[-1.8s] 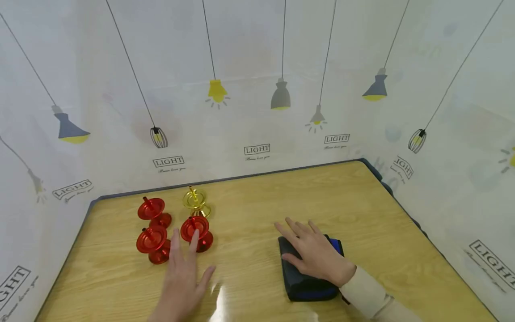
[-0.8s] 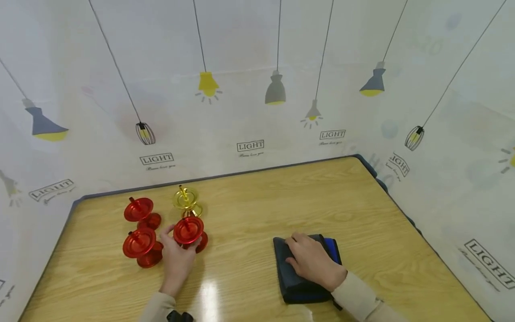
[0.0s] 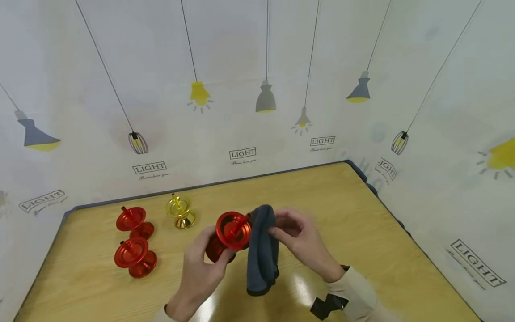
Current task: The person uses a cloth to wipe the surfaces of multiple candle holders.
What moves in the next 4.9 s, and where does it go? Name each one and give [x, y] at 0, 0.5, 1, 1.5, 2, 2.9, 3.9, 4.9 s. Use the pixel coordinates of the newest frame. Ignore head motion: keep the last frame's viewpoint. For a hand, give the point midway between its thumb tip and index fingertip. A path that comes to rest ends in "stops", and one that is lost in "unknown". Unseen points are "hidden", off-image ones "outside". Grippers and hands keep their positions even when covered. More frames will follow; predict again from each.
red metal candle holder: [229, 237] [233, 245] [241, 249] [241, 254] [234, 266] [244, 246] [245, 244] [241, 261]
dark blue-grey cloth: [262, 249] [268, 263] [274, 265] [269, 269] [263, 271] [264, 259] [268, 256] [270, 265]
left hand: [234, 233] [242, 243] [252, 246] [253, 254] [246, 250] [246, 244] [251, 241] [249, 250]
right hand: [266, 221] [268, 234] [265, 235] [263, 236] [257, 238] [264, 228] [267, 228] [264, 233]

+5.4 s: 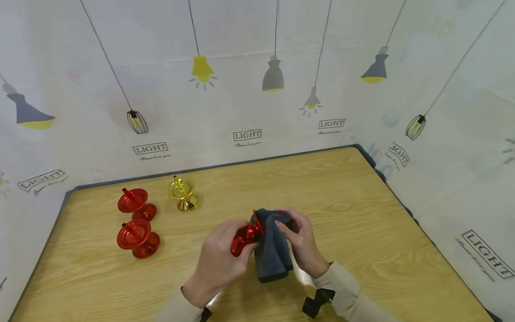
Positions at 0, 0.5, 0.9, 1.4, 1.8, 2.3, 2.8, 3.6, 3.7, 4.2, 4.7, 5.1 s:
red metal candle holder: [249, 234] [245, 246] [244, 233] [243, 237] [242, 250] [244, 234] [238, 242] [242, 234] [240, 235] [240, 249] [242, 235] [241, 247]
left hand: [254, 231] [251, 239] [250, 229] [251, 235] [247, 238] [249, 230] [246, 235] [246, 230] [247, 232] [247, 237] [248, 232] [249, 243]
right hand: [272, 214] [268, 220] [269, 214] [267, 217] [263, 221] [268, 214] [261, 219] [263, 213] [262, 214] [260, 219] [265, 214] [263, 221]

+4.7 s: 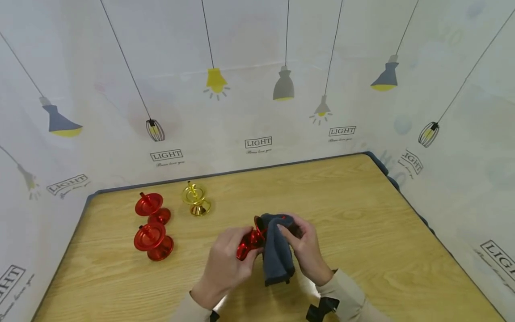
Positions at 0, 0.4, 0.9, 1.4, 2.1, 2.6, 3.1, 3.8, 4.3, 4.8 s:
red metal candle holder: [253, 239] [252, 251] [251, 243] [252, 248] [253, 239] [250, 254] [252, 239] [253, 255] [255, 241] [260, 245]
left hand: [258, 236] [260, 247] [261, 241] [262, 246] [257, 235] [259, 248] [256, 237] [258, 245] [260, 236] [263, 245]

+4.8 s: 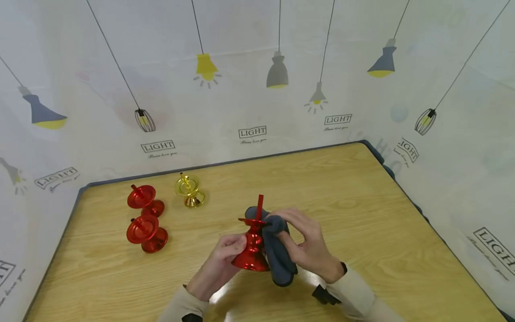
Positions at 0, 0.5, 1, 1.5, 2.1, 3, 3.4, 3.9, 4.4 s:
dark blue-grey cloth: [278, 248] [273, 237] [278, 248] [274, 240] [274, 236] [274, 234] [276, 240] [278, 231] [278, 244]
left hand: [257, 238] [258, 228] [260, 233] [260, 230] [257, 228] [263, 227] [261, 229] [264, 227] [265, 231]

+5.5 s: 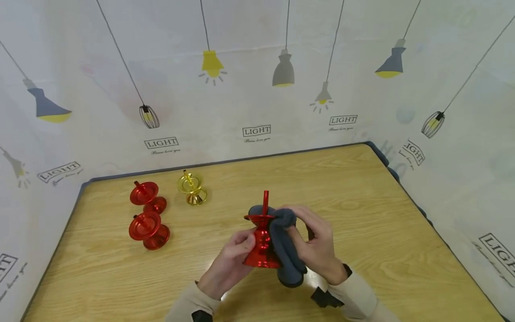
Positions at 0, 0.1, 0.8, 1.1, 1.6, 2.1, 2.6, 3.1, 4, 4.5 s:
red metal candle holder: [262, 235] [264, 234] [264, 237] [267, 232] [265, 236] [250, 217] [264, 224] stops
dark blue-grey cloth: [284, 246] [285, 244] [284, 244] [287, 241] [286, 243] [292, 243] [277, 263] stops
left hand: [266, 231] [269, 230] [269, 228] [270, 230] [272, 228] [255, 214] [263, 220] [263, 222] stops
right hand: [281, 214] [281, 213] [280, 218] [283, 213] [282, 218] [295, 214] [283, 226] stops

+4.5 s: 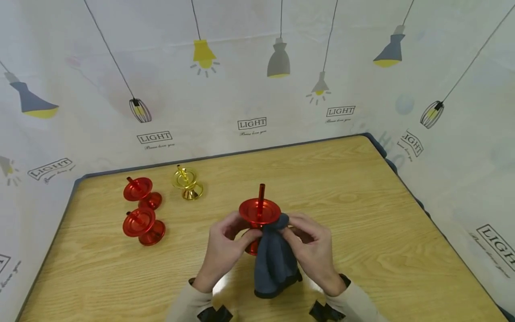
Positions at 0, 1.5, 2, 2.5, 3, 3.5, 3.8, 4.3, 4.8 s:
red metal candle holder: [258, 223] [261, 220] [258, 222] [247, 213] [243, 216] [243, 218] [244, 225] [247, 217] [248, 225]
dark blue-grey cloth: [274, 257] [275, 256] [274, 254] [266, 243] [264, 245] [265, 247] [271, 251] [267, 250] [273, 253]
left hand: [262, 218] [260, 217] [259, 217] [247, 212] [243, 210] [248, 216] stops
right hand: [278, 221] [280, 219] [277, 218] [266, 209] [263, 209] [263, 212] [263, 214] [266, 214] [268, 214]

